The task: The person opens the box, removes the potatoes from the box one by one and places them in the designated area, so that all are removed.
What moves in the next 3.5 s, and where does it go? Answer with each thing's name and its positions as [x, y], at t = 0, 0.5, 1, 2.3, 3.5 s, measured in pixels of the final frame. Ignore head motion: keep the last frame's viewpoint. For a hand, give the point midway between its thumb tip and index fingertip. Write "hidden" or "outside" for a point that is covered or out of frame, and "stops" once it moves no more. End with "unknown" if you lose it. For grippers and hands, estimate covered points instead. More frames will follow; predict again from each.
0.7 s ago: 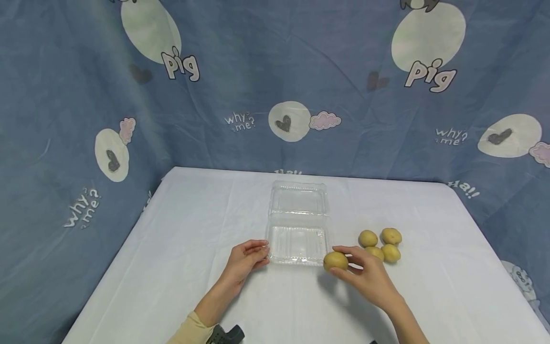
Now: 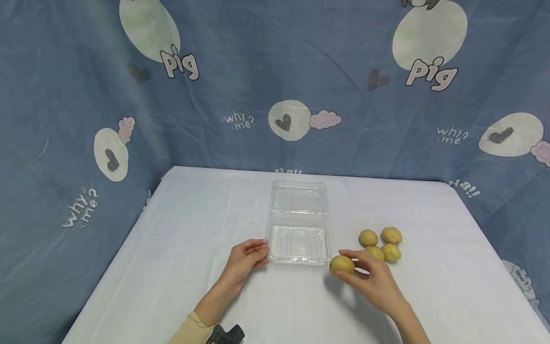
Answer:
yellow potato: [341, 266] [348, 271] [358, 275] [381, 276] [387, 273]
right hand: [329, 261] [337, 267] [345, 271] [369, 271] [376, 266]

